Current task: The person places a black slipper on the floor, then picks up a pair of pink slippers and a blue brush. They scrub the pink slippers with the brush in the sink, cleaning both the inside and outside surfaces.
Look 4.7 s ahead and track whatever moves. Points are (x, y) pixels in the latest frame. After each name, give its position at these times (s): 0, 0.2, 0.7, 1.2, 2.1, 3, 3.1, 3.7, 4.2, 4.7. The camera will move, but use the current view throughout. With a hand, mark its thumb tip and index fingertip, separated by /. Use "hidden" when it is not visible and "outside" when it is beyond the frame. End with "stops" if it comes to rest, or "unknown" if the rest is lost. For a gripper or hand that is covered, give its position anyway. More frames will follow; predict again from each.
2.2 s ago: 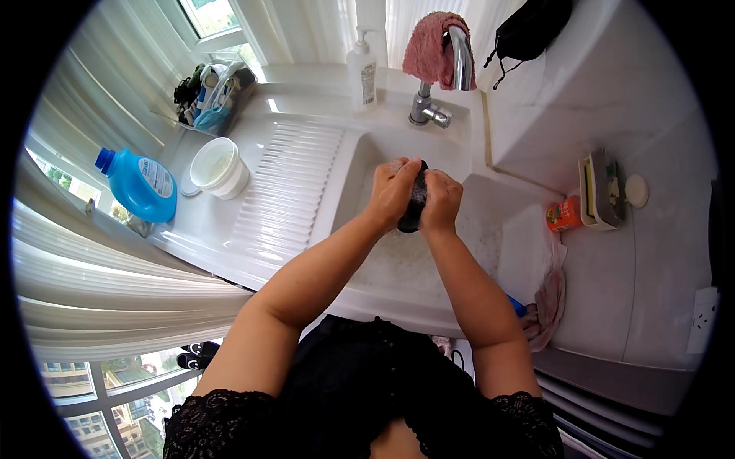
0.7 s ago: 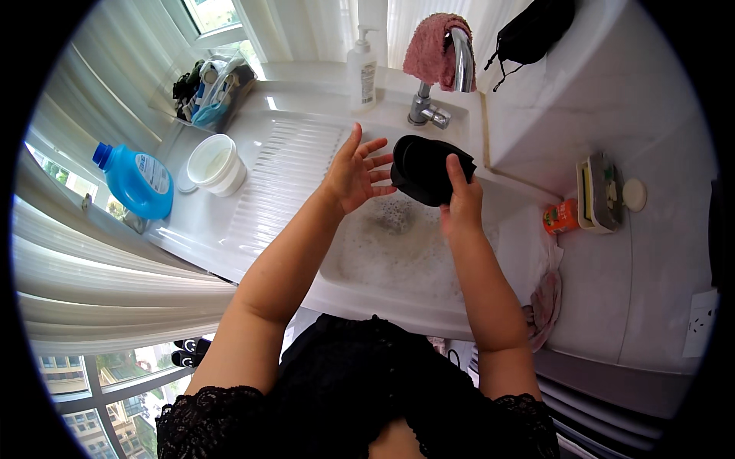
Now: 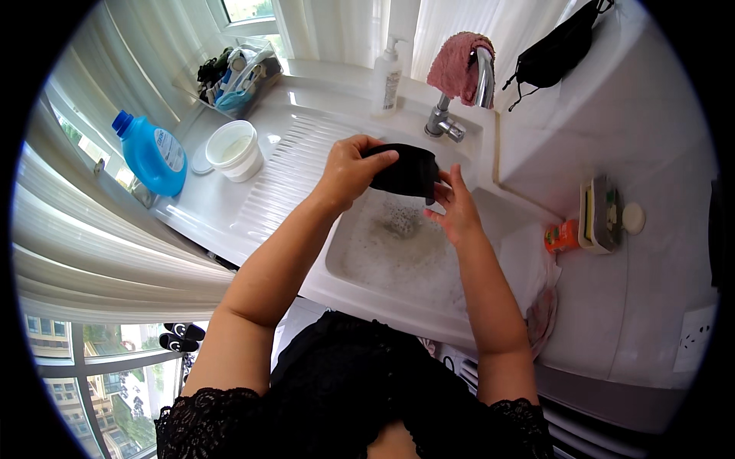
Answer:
black insole: (402, 170) (399, 163) (408, 177) (361, 176) (349, 180) (204, 288) (179, 313) (183, 375) (196, 439) (181, 441)
black insole: hidden hidden hidden hidden (411, 172) (189, 291) (174, 313) (170, 370) (172, 426) (162, 376)
left hand: (395, 154)/(391, 151) (373, 155)/(370, 151) (382, 226)/(358, 176) (366, 190)/(365, 162) (339, 166)/(338, 147) (177, 290)/(183, 261) (166, 320)/(167, 290) (173, 376)/(173, 365) (195, 438)/(191, 433) (184, 443)/(184, 442)
right hand: (457, 164)/(437, 175) (451, 174)/(420, 197) (424, 163)/(421, 159) (393, 170)/(404, 150) (430, 174)/(432, 162) (223, 271)/(204, 243) (203, 293)/(182, 272) (181, 363)/(166, 345) (187, 424)/(191, 420) (174, 376)/(177, 375)

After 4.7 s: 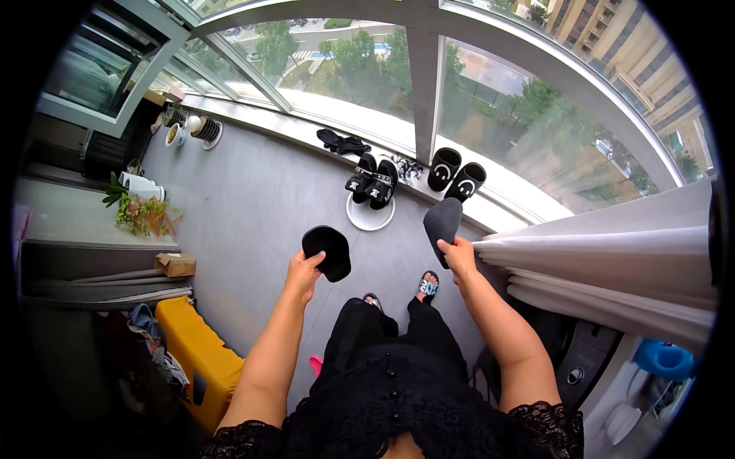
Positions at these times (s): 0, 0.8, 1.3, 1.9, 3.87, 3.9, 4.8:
black insole: (327, 251) (351, 214) (354, 206) (357, 206) hidden hidden hidden
black insole: (442, 227) (376, 198) (374, 207) (375, 209) hidden hidden hidden
left hand: (324, 253)/(322, 243) (343, 214)/(343, 213) (349, 206)/(348, 203) (325, 237)/(319, 226) outside outside outside
right hand: (438, 241)/(439, 243) (378, 218)/(380, 217) (375, 220)/(379, 217) (388, 247)/(402, 241) outside outside outside

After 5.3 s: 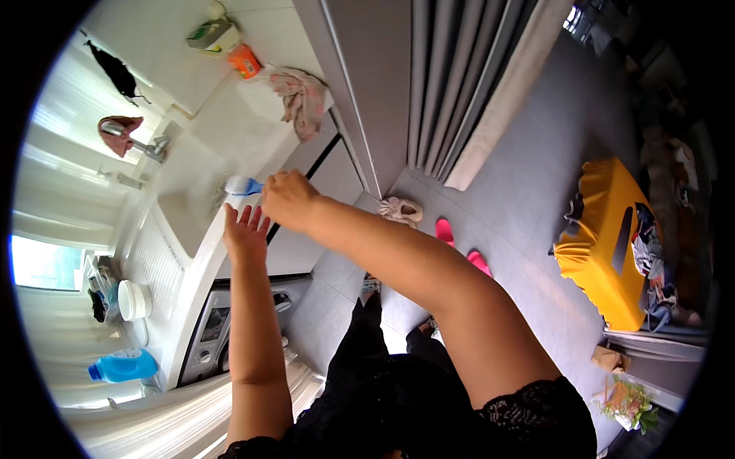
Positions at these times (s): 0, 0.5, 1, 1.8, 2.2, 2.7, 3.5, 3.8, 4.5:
pink slipper: (444, 232) (444, 232) (444, 232) (402, 237) (184, 164) (230, 214) (243, 200) (245, 191) (231, 201)
pink slipper: (479, 263) (479, 263) (479, 263) (447, 238) (196, 149) (231, 145) (215, 163) stops
blue scrub brush: (246, 186) (406, 268) (474, 271) (457, 242) (220, 89) (219, 168) (223, 160) (216, 190) (208, 175)
left hand: (225, 200)/(238, 207) (404, 252)/(406, 244) (448, 264)/(447, 256) (396, 255)/(396, 238) (158, 184)/(156, 171) (207, 210)/(211, 208) (222, 202)/(228, 207) (225, 207)/(230, 202) (224, 213)/(218, 217)
right hand: (279, 204)/(277, 195) (426, 281)/(431, 270) (475, 282)/(477, 283) (448, 260)/(452, 252) (220, 145)/(220, 132) (235, 170)/(241, 160) (239, 164)/(237, 152) (228, 190)/(223, 184) (219, 180)/(216, 176)

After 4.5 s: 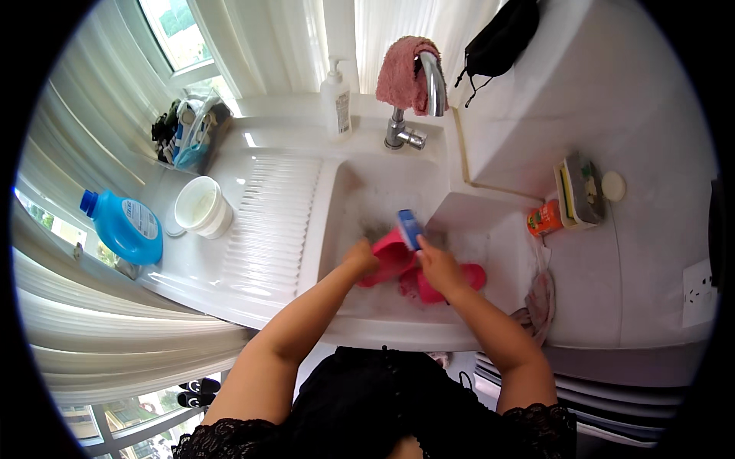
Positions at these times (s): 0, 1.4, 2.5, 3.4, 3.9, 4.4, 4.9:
pink slipper: (389, 257) (365, 249) (365, 254) (369, 243) stops
blue scrub brush: (410, 231) (363, 240) (369, 237) (378, 249) (372, 254) (381, 245) (383, 252)
left hand: (376, 264)/(365, 251) (355, 268)/(343, 261) (360, 258)/(357, 261) (368, 269)/(366, 258) (369, 274)/(374, 265) (364, 277)/(370, 265) (360, 272)/(359, 259)
right hand: (414, 256)/(413, 241) (380, 255)/(379, 242) (380, 261)/(378, 247) (380, 262)/(380, 247) (377, 268)/(376, 253) (375, 252)/(376, 240) (376, 249)/(378, 233)

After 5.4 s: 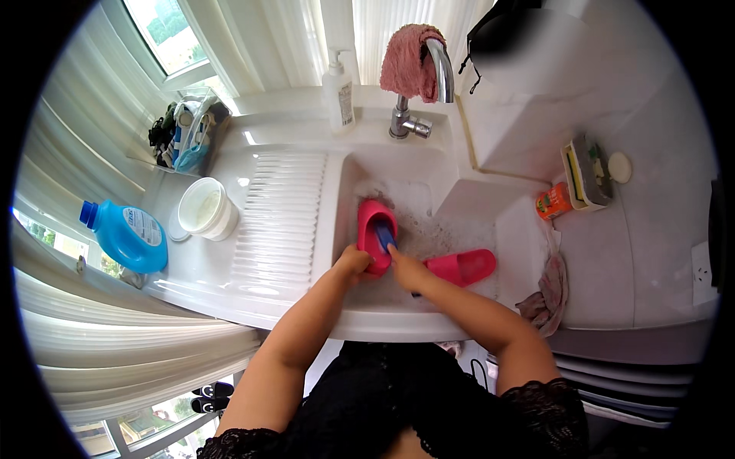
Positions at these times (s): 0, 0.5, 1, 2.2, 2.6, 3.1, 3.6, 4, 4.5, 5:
pink slipper: (374, 235) (371, 226) (372, 220) (377, 226) (375, 222) (376, 219) (374, 219) (376, 220) (371, 226) (374, 214)
blue scrub brush: (385, 238) (387, 231) (381, 220) (397, 215) (390, 226) (390, 229) (393, 226) (421, 243) (398, 213) (404, 237)
left hand: (373, 258)/(375, 251) (368, 240)/(370, 233) (358, 235)/(362, 238) (356, 240)/(362, 242) (356, 238)/(362, 241) (359, 234)/(364, 237) (360, 235)/(365, 238) (359, 236)/(365, 238) (367, 242)/(370, 247) (365, 226)/(379, 235)
right hand: (394, 266)/(389, 246) (400, 264)/(395, 239) (400, 261)/(393, 235) (411, 246)/(405, 226) (408, 266)/(400, 240) (417, 277)/(402, 248) (415, 256)/(407, 233) (425, 258)/(421, 247) (408, 240)/(408, 221) (423, 278)/(414, 253)

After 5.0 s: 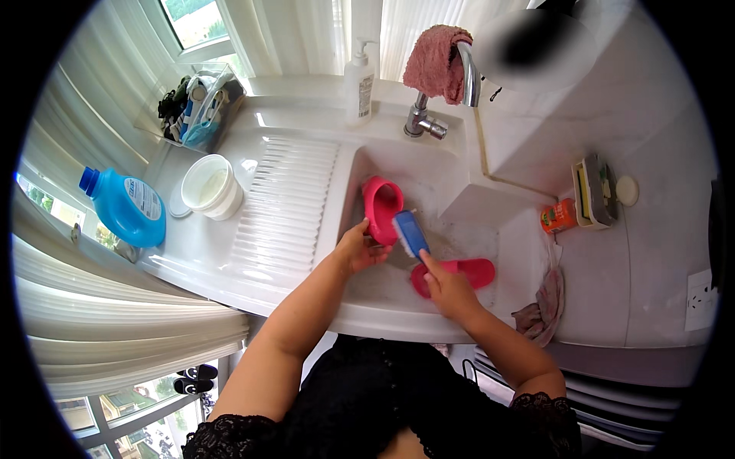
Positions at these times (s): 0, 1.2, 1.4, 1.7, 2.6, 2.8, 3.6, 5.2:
pink slipper: (382, 209) (385, 206) (377, 209) (373, 205) (386, 213) (390, 206) (388, 210) (395, 229)
blue scrub brush: (411, 235) (387, 225) (433, 236) (414, 240) (429, 249) (413, 236) (409, 218) (404, 224)
left hand: (373, 220)/(385, 230) (371, 202)/(386, 202) (363, 203)/(380, 206) (353, 198)/(375, 205) (362, 217)/(385, 217) (364, 217)/(380, 218) (369, 224)/(383, 224) (391, 261)/(383, 257)
right hand: (426, 278)/(419, 252) (426, 265)/(411, 243) (454, 269)/(443, 251) (439, 273)/(429, 250) (439, 266)/(434, 251) (431, 278)/(426, 253) (423, 261)/(415, 237) (394, 234)/(396, 222)

